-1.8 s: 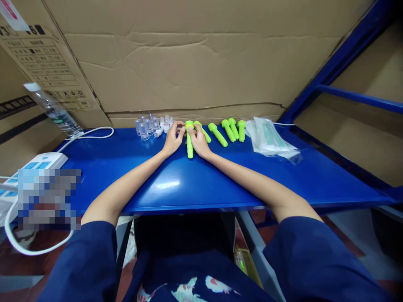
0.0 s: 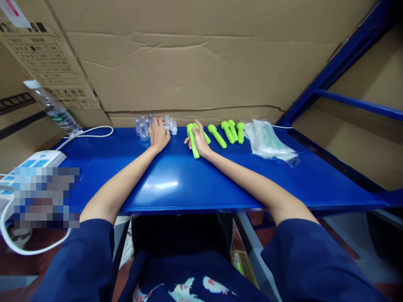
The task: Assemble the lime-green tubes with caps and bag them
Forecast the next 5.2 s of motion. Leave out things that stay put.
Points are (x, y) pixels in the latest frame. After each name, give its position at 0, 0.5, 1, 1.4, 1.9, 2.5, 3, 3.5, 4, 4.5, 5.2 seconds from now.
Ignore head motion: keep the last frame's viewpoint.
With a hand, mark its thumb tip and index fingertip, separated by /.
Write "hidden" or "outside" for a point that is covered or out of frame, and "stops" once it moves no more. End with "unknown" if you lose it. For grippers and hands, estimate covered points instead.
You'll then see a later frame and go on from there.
small white cap with clear tip: hidden hidden hidden hidden hidden (174, 125) (175, 129) (175, 131) (175, 131) (177, 128) (185, 122)
left hand: (168, 129)/(166, 122) (166, 134)/(163, 125) (170, 136)/(167, 129) (173, 133)/(172, 131) (183, 132)/(182, 130) (171, 119)/(168, 122) (172, 120)/(173, 125) (171, 121)/(173, 127) (175, 122)/(176, 125) (176, 124)/(175, 123) (184, 135)/(184, 126)
right hand: (191, 123)/(189, 123) (188, 127)/(188, 125) (188, 127)/(186, 125) (188, 128)/(186, 125) (188, 125)/(187, 128) (183, 131)/(180, 131) (181, 132)/(179, 130) (180, 137)/(177, 133) (179, 139)/(181, 137) (181, 135)/(181, 135) (185, 128)/(186, 124)

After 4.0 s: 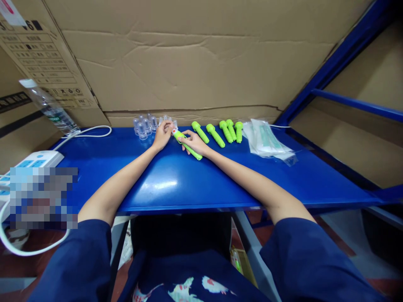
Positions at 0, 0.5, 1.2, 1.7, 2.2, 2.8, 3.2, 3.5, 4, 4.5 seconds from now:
lime-green tube: (188, 147) (188, 145) (190, 142) (186, 145) (189, 143) stops
small white cap with clear tip: (174, 131) (175, 128) (183, 122) (185, 128) (183, 128) (187, 127) stops
left hand: (174, 122)/(174, 125) (174, 124)/(174, 123) (183, 135)/(183, 126) (181, 135)/(185, 132) (183, 139)/(183, 135) (183, 137)/(185, 138) (180, 136)/(183, 129) (180, 136)/(182, 126) (177, 137)/(181, 131) (179, 136)/(179, 129)
right hand: (177, 139)/(180, 137) (179, 135)/(180, 135) (184, 128)/(185, 125) (186, 134)/(184, 132) (188, 134)/(188, 133) (186, 135)/(184, 136) (188, 134)/(184, 132) (188, 134)/(184, 132) (196, 135)/(194, 124) (198, 133)/(198, 120)

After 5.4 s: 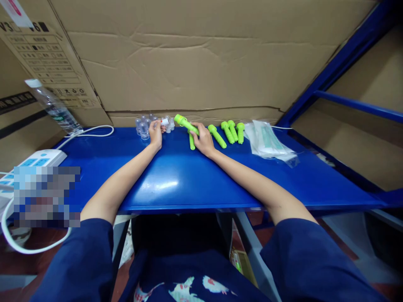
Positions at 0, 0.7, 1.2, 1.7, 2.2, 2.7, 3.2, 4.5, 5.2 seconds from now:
lime-green tube: (192, 140) (192, 140) (192, 140) (192, 140) (192, 140) (192, 140) (192, 140) (178, 141) (180, 138)
lime-green tube: (188, 126) (184, 130) (184, 130) (184, 131) (183, 132) (183, 132) (183, 132) (189, 145) (197, 145)
small white cap with clear tip: (189, 124) (189, 124) (189, 124) (189, 124) (189, 124) (189, 124) (189, 124) hidden (178, 124)
small white cap with clear tip: (164, 122) (166, 124) (167, 125) (165, 125) (164, 125) (166, 126) (166, 126) (177, 129) (191, 128)
left hand: (160, 117)/(160, 121) (159, 119)/(162, 122) (164, 117)/(164, 122) (172, 119)/(164, 122) (171, 120)/(164, 123) (172, 119)/(167, 123) (170, 119)/(168, 122) (178, 125)/(174, 124) (176, 134)/(179, 130)
right hand: (191, 131)/(189, 125) (188, 135)/(185, 130) (189, 136)/(186, 131) (188, 135)/(185, 131) (188, 137)/(184, 132) (188, 137)/(184, 132) (188, 137)/(184, 132) (182, 140)/(180, 129) (192, 136)/(190, 129)

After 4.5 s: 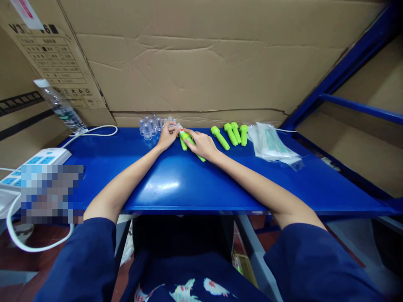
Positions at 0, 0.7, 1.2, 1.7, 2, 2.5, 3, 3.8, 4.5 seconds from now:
lime-green tube: (183, 142) (184, 139) (190, 138) stops
lime-green tube: (192, 146) (201, 146) (203, 144) (201, 141) (201, 141) (201, 140) stops
small white cap with clear tip: hidden (181, 125) (191, 124) stops
small white cap with clear tip: (180, 130) (194, 129) (196, 129) (197, 127) (196, 127) (197, 125) stops
left hand: (182, 126)/(177, 125) (180, 135)/(182, 130) (188, 139)/(192, 135) (193, 146)/(195, 136) (192, 142)/(194, 137) (191, 141)/(193, 139) (191, 141)/(194, 138) (186, 135)/(189, 131) (176, 135)/(177, 125)
right hand: (185, 141)/(184, 130) (195, 137)/(194, 130) (201, 134)/(197, 129) (203, 131)/(199, 127) (200, 135)/(197, 130) (203, 129)/(200, 135) (199, 132)/(196, 134) (205, 129)/(202, 128) (215, 132)/(220, 126)

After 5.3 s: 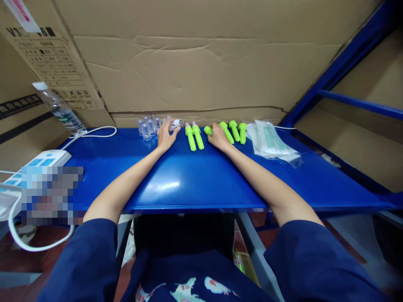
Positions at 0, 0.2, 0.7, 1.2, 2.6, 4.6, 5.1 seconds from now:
lime-green tube: (215, 134) (213, 135) (210, 134) (207, 131) (198, 135) stops
small white cap with clear tip: (178, 122) (180, 124) (178, 127) (180, 129) (181, 135) stops
left hand: (179, 127)/(176, 122) (180, 128)/(177, 123) (178, 128)/(178, 127) (181, 132)/(181, 128) (189, 139)/(186, 132) (190, 140)/(190, 132) (190, 140)/(190, 132)
right hand: (209, 135)/(208, 127) (206, 134)/(207, 130) (204, 134)/(204, 128) (200, 131)/(201, 123) (194, 138)/(190, 131) unknown

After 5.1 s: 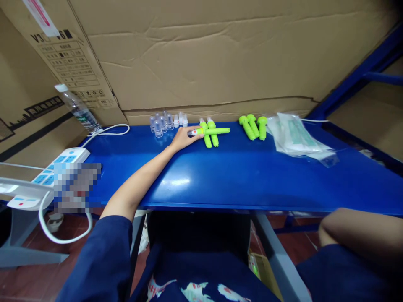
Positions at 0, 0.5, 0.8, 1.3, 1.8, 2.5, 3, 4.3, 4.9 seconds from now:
lime-green tube: (214, 131) (212, 129) (212, 130) (211, 131) (211, 135) (212, 136) (212, 140) (205, 148) (207, 149)
small white cap with clear tip: (193, 133) (193, 132) (194, 133) (193, 132) (195, 134) (196, 136) (187, 140) (182, 146) (184, 146)
left hand: (203, 136)/(203, 128) (202, 134)/(201, 130) (203, 135)/(202, 127) (203, 136)/(202, 122) (204, 139)/(201, 132) (204, 140)/(201, 133) (198, 143)/(193, 140) (193, 151)/(189, 147) (193, 152)/(190, 146)

